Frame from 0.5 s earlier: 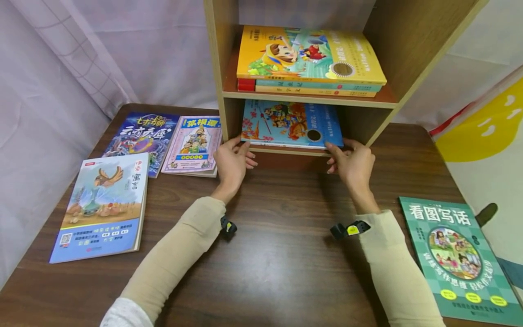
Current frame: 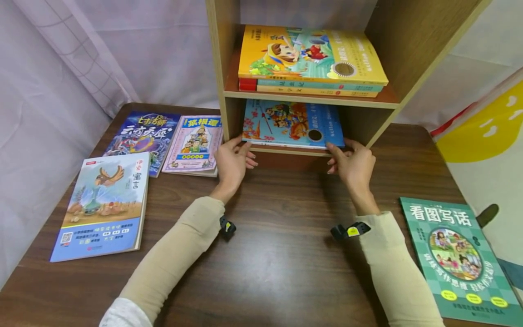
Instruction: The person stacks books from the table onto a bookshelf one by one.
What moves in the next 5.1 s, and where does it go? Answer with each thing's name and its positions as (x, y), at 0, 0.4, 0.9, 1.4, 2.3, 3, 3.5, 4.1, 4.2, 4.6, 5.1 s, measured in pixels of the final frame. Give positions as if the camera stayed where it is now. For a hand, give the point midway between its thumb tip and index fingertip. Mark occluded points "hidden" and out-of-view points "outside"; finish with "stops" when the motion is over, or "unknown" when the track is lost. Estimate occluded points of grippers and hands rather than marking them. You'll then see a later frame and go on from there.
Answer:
bright blue book with cartoon warriors: (293, 119) (293, 119) (293, 120) (290, 125) (298, 144) (329, 116) (309, 61) (311, 64) (311, 61) (312, 57) (313, 55)
left hand: (255, 138) (254, 138) (257, 137) (250, 141) (248, 155) (242, 131) (242, 71) (264, 98) (268, 99) (268, 94) (269, 98)
right hand: (340, 140) (340, 141) (343, 139) (345, 145) (363, 158) (431, 141) (391, 84) (373, 96) (364, 100) (359, 98) (356, 103)

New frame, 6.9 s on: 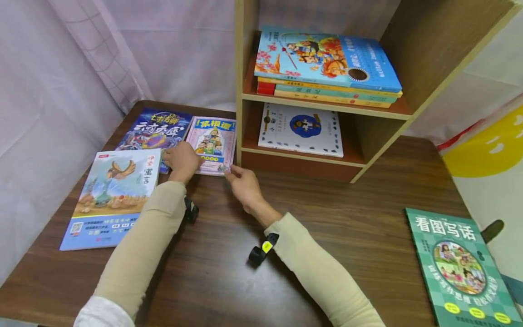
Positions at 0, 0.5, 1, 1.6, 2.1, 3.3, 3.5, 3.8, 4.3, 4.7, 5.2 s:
pink book with cartoon figures: (209, 144) (210, 144) (208, 139) (202, 150) (205, 170) (258, 189) (265, 189) (280, 176) (295, 159) (298, 149) (303, 146)
left hand: (203, 157) (195, 152) (193, 148) (183, 157) (185, 175) (215, 173) (221, 175) (235, 169) (253, 160) (260, 155) (269, 154)
right hand: (236, 168) (238, 168) (243, 166) (232, 174) (239, 188) (303, 177) (312, 174) (329, 164) (338, 160) (339, 167) (346, 168)

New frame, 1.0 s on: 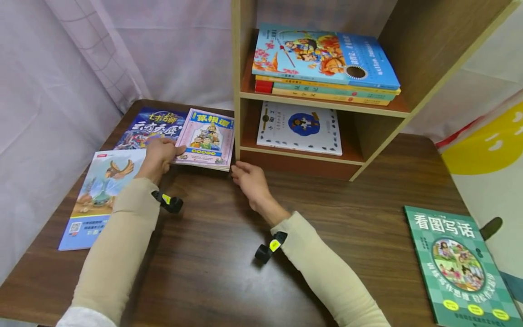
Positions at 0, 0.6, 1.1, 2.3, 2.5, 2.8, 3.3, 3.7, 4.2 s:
pink book with cartoon figures: (206, 138) (200, 149) (203, 170) (256, 188) (264, 188) (279, 175) (294, 157) (296, 148) (302, 144)
left hand: (191, 147) (181, 156) (183, 174) (213, 172) (220, 174) (234, 168) (252, 159) (258, 154) (268, 152)
right hand: (242, 164) (231, 173) (237, 187) (302, 176) (311, 172) (327, 163) (336, 158) (338, 165) (345, 166)

